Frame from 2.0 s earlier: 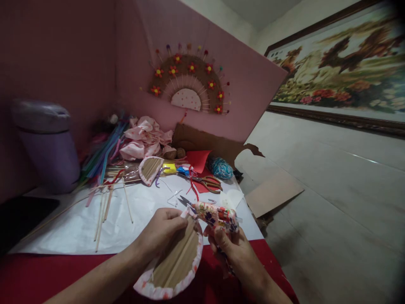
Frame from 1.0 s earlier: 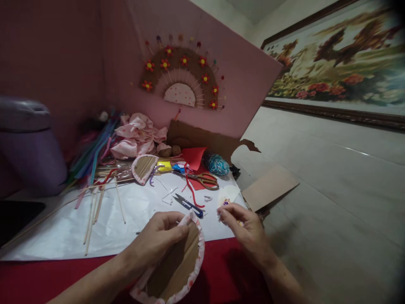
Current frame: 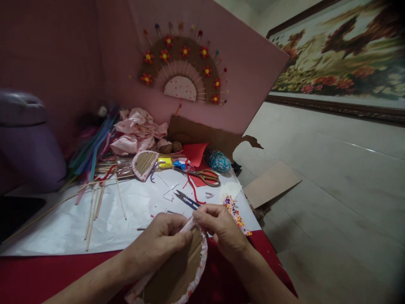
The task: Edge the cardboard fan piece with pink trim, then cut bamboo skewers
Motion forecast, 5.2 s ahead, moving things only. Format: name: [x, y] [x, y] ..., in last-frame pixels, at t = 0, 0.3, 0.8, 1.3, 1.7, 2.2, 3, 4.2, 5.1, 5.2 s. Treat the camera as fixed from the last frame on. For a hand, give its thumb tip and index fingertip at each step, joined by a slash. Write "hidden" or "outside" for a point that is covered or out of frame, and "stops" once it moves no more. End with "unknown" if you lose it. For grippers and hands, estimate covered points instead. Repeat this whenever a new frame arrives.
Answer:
cardboard semicircle with pink trim: [176, 268] [175, 266] [174, 266] [183, 272] [184, 271] [190, 260] [192, 252] [176, 255] [177, 260] [178, 261]
left hand: [196, 233]/[198, 242] [194, 231]/[196, 240] [194, 230]/[195, 238] [196, 245]/[194, 255] [197, 245]/[194, 255] [200, 242]/[196, 253] [198, 236]/[196, 250] [190, 215]/[189, 230] [190, 222]/[193, 231] [191, 223]/[193, 232]
right hand: [194, 211]/[199, 225] [199, 206]/[198, 225] [196, 210]/[194, 226] [209, 182]/[210, 188] [232, 164]/[230, 166] [212, 179]/[212, 175] [213, 174]/[214, 171] [198, 213]/[192, 215] [202, 219]/[193, 222] [203, 218]/[194, 222]

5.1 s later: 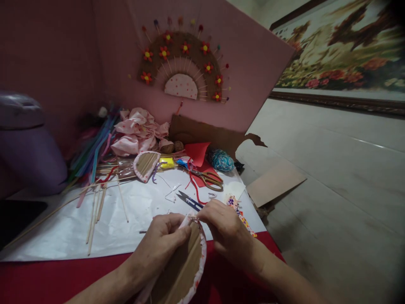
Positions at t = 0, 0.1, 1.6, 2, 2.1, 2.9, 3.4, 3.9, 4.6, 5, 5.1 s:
short wooden stick: [195, 218] [195, 218] [197, 221] [198, 219] [199, 218] [203, 213] [203, 217] [198, 225] stops
left hand: [194, 226]/[196, 235] [194, 226]/[197, 236] [195, 234]/[195, 245] [198, 231]/[198, 241] [200, 232]/[200, 243] [195, 222]/[197, 232] [192, 217]/[193, 226] [192, 216]/[193, 227] [192, 217]/[193, 223] stops
right hand: [205, 222]/[196, 225] [207, 221]/[198, 225] [211, 222]/[202, 229] [213, 223]/[204, 228] [213, 225]/[207, 230] [211, 218]/[207, 224] [214, 227]/[207, 230] [206, 236]/[197, 233] stops

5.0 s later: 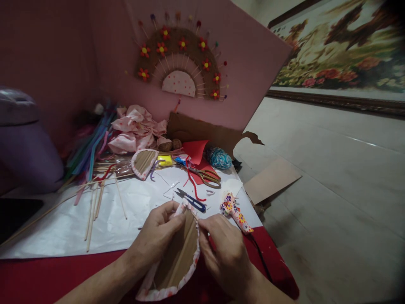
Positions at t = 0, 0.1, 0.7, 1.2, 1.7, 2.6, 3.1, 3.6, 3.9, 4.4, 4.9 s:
cardboard semicircle with pink trim: [175, 255] [174, 255] [177, 256] [173, 265] [171, 262] hidden hidden [164, 265] [178, 222] [174, 222] [178, 221]
short wooden stick: [197, 220] [196, 219] [197, 219] [193, 222] [189, 225] hidden hidden hidden hidden [172, 209] [176, 208]
left hand: [188, 213]/[188, 219] [188, 212]/[188, 219] [187, 219]/[189, 219] [189, 211]/[184, 225] [191, 220]/[185, 226] unknown
right hand: [203, 232]/[195, 228] [203, 231]/[195, 228] [205, 227]/[197, 228] [198, 235]/[189, 237] [200, 230]/[190, 235] unknown

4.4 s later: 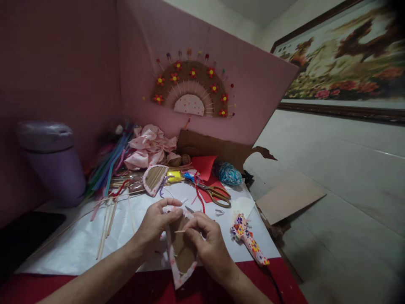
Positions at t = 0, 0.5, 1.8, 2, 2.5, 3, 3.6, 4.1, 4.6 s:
cardboard semicircle with pink trim: [182, 246] [186, 245] [190, 242] stops
short wooden stick: [180, 231] [184, 231] [190, 224] [190, 226] [189, 226] [191, 224] [190, 226] stops
left hand: [184, 209]/[180, 204] [185, 210]/[185, 217] [186, 212]/[185, 215] [183, 208]/[185, 217] [186, 213]/[188, 216] [188, 215]/[190, 216] [185, 211]/[184, 220] [185, 212]/[182, 203] [181, 208]/[182, 206]
right hand: [188, 229]/[187, 238] [191, 228]/[190, 237] [197, 224]/[193, 233] stops

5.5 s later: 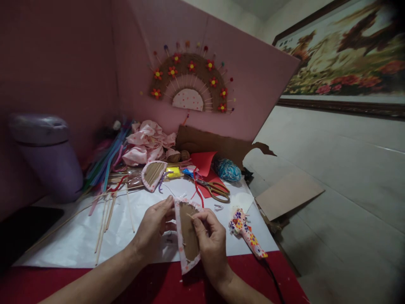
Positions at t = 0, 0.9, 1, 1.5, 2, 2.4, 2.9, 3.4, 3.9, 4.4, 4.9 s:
cardboard semicircle with pink trim: [188, 234] [178, 220] [179, 222] [181, 229] [180, 233] [180, 234] [181, 235] [181, 238] [181, 240] [182, 243] [182, 243]
floral hot glue gun: [245, 231] [245, 231] [245, 231] [245, 231] [245, 229] [243, 228] [246, 229] [267, 224] [267, 229] [263, 235] [279, 239]
short wooden stick: [190, 216] [204, 202] [213, 194] hidden hidden hidden hidden hidden hidden hidden hidden
white semicircular pad: [236, 205] [236, 205] [236, 205] [236, 205] [236, 205] [236, 205] [231, 210] [244, 208] [239, 212] [226, 222] [226, 222]
left hand: [176, 197]/[184, 207] [176, 203]/[175, 203] [176, 203]/[175, 203] [180, 208]/[180, 209] [180, 210]/[180, 210] [180, 211]/[180, 211] [181, 212]/[180, 213] [182, 213]/[182, 214] [183, 215]/[182, 217] [186, 217]/[185, 220] [186, 218]/[187, 220]
right hand: [196, 217]/[192, 225] [209, 203]/[205, 206] [218, 197]/[215, 199] [225, 176]/[225, 179] [243, 230]/[249, 218] [241, 234]/[244, 227] [243, 232]/[245, 227] [260, 216]/[256, 219] [264, 218]/[253, 219] [256, 224]/[250, 219] [265, 226]/[258, 223]

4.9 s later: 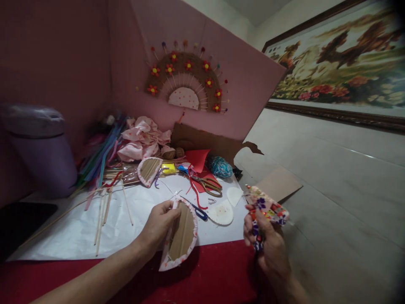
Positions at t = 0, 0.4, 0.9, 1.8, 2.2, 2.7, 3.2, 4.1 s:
cardboard semicircle with pink trim: [180, 232] [182, 239] [181, 248] stops
floral hot glue gun: [266, 212] [213, 231] [202, 237] [204, 238] [206, 240] [206, 240] [206, 240] [210, 242]
left hand: [184, 209]/[185, 212] [188, 213]/[189, 216] [192, 218]/[192, 228] [192, 219]/[193, 230] [192, 218]/[192, 230] [193, 219]/[193, 231] [194, 219]/[194, 231] [192, 219]/[192, 227]
right hand: [253, 213]/[247, 211] [206, 242]/[203, 240] [203, 250]/[204, 245] [206, 250]/[208, 247] [207, 249]/[210, 250] [207, 250]/[210, 250] [206, 252]/[209, 249] [211, 252]/[212, 250]

